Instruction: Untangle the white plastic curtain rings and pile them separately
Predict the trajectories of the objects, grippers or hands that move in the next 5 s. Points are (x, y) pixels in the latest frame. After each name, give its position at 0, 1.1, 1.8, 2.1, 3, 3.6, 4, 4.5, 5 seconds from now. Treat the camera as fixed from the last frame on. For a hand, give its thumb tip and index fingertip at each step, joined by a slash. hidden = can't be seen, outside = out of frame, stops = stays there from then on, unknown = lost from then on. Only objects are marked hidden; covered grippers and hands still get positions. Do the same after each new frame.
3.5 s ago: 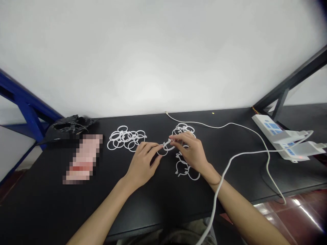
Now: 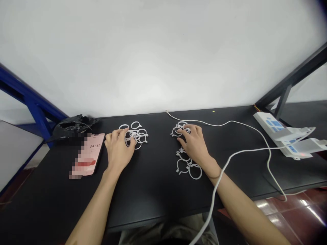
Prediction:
white plastic curtain ring: (180, 132) (161, 150) (161, 151) (151, 152) (122, 155) stops
white plastic curtain ring: hidden hidden hidden hidden (165, 140) (163, 144) (154, 142) (159, 150) (161, 152)
left hand: (132, 137)/(129, 129) (161, 154)/(163, 140) (161, 154)/(162, 144) (133, 140)/(128, 132) (159, 152)/(159, 137) (157, 148)/(160, 145) (149, 141)/(151, 139) (158, 150)/(160, 143) (165, 157)/(164, 145)
right hand: (179, 137)/(178, 131) (162, 157)/(163, 148) (166, 148)/(166, 142) (180, 136)/(183, 129) (170, 140)/(174, 137) (166, 145)/(164, 141) (171, 139)/(170, 136) (173, 138)/(171, 140) (165, 147)/(163, 145)

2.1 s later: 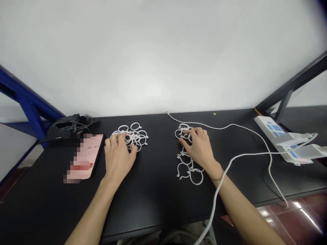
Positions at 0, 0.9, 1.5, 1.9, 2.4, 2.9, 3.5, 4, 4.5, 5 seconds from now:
white plastic curtain ring: (152, 156) (122, 158) stops
white plastic curtain ring: hidden (167, 143) (164, 148) (155, 145) (160, 153) (163, 156) (161, 157) (161, 157) (123, 131) hidden
white plastic curtain ring: hidden hidden hidden (172, 149) (173, 149) hidden hidden hidden (163, 151) (160, 153)
left hand: (133, 142)/(128, 133) (160, 155)/(160, 139) (159, 151)/(162, 148) (150, 145)/(152, 142) (159, 153)/(161, 146) (167, 161)/(166, 149) (166, 160)/(165, 150) (169, 164)/(165, 152) (131, 136)/(126, 128) (165, 160)/(165, 145)
right hand: (182, 139)/(185, 132) (173, 144)/(176, 141) (168, 149)/(166, 144) (173, 143)/(171, 139) (175, 142)/(173, 144) (167, 151)/(164, 149) (167, 155)/(163, 153) (167, 155)/(165, 157) (166, 157)/(165, 156) (168, 154)/(164, 153)

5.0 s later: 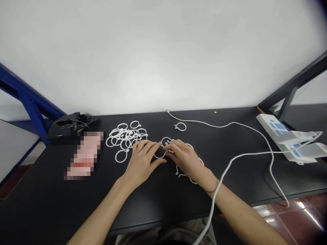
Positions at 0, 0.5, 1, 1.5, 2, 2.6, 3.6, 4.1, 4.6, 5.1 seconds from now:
white plastic curtain ring: (159, 151) (162, 156) (159, 151) (126, 130) hidden hidden hidden hidden hidden hidden
white plastic curtain ring: hidden hidden hidden (173, 147) (172, 148) (176, 147) (163, 156) (158, 151) (121, 142) (116, 151)
white plastic curtain ring: (166, 142) (166, 142) (166, 142) (166, 142) (166, 142) (158, 147) stops
left hand: (164, 159)/(164, 144) (167, 163)/(163, 150) (163, 157)/(161, 144) (134, 134)/(130, 125) (160, 154)/(163, 146) (157, 153)/(156, 152) (167, 161)/(165, 149) (160, 155)/(160, 144) (126, 144)/(122, 135) (153, 151)/(154, 136)
right hand: (167, 152)/(163, 151) (165, 155)/(167, 156) (166, 149)/(168, 147) (169, 151)/(169, 142) (170, 151)/(168, 140) (175, 150)/(170, 139) (166, 154)/(163, 152) (165, 152)/(163, 143) (168, 149)/(165, 150) (168, 149)/(163, 146)

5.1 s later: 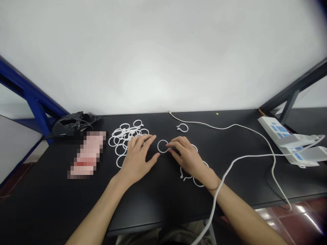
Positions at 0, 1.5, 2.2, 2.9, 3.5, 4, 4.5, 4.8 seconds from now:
white plastic curtain ring: (162, 146) (164, 158) (139, 145) hidden hidden hidden hidden hidden
white plastic curtain ring: (183, 127) (183, 127) (183, 130) (161, 151) (164, 157) (166, 159) (158, 149) (146, 142)
left hand: (156, 151)/(157, 137) (169, 167)/(164, 152) (143, 149)/(145, 139) (164, 156)/(163, 140) (164, 161)/(166, 149) (166, 163)/(167, 151) (159, 153)/(160, 142) (146, 146)/(147, 135)
right hand: (170, 149)/(166, 147) (167, 154)/(168, 155) (183, 135)/(182, 134) (167, 156)/(168, 158) (166, 160)/(163, 155) (168, 157)/(167, 159) (174, 145)/(174, 138) (191, 146)/(190, 144)

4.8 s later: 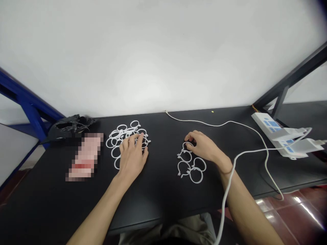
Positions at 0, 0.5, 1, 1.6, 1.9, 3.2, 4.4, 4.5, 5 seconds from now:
white plastic curtain ring: (188, 146) (178, 139) (168, 155) (165, 157) (166, 158) (151, 140) hidden hidden hidden
white plastic curtain ring: (185, 156) (178, 150) hidden hidden hidden (176, 146) (163, 144) (156, 138) (151, 133)
left hand: (144, 146)/(144, 135) (156, 150)/(156, 139) (169, 163)/(168, 147) (169, 162)/(165, 150) (168, 161)/(166, 150) (150, 143)/(149, 129) (166, 147)/(163, 138) (158, 141)/(156, 132) (150, 137)/(148, 130)
right hand: (188, 144)/(187, 141) (183, 137)/(183, 136) (167, 151)/(167, 151) (166, 154)/(167, 156) (166, 155)/(166, 155) (170, 148)/(169, 146) (171, 147)/(169, 139) (172, 143)/(172, 135) (175, 141)/(174, 139)

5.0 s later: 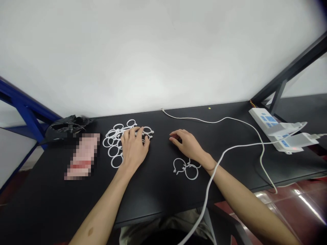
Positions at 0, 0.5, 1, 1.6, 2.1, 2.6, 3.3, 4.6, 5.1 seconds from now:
white plastic curtain ring: (179, 165) (179, 166) (167, 149) (162, 148) (165, 152) (138, 130) hidden hidden hidden
white plastic curtain ring: (191, 172) (191, 172) (191, 172) (191, 172) (191, 172) (191, 172) (188, 170) (166, 148) (166, 149)
left hand: (146, 135)/(144, 128) (165, 163)/(179, 162) (166, 154)/(167, 156) (168, 152)/(164, 144) (171, 154)/(167, 146) (146, 131)/(142, 124) (181, 167)/(190, 162) (171, 153)/(168, 142) (171, 153)/(167, 145)
right hand: (171, 138)/(170, 136) (172, 140)/(171, 140) (171, 139)/(170, 139) (167, 146)/(168, 146) (167, 146)/(168, 149) (171, 138)/(170, 137) (176, 134)/(175, 135) (168, 143)/(169, 146) (168, 147)/(166, 148)

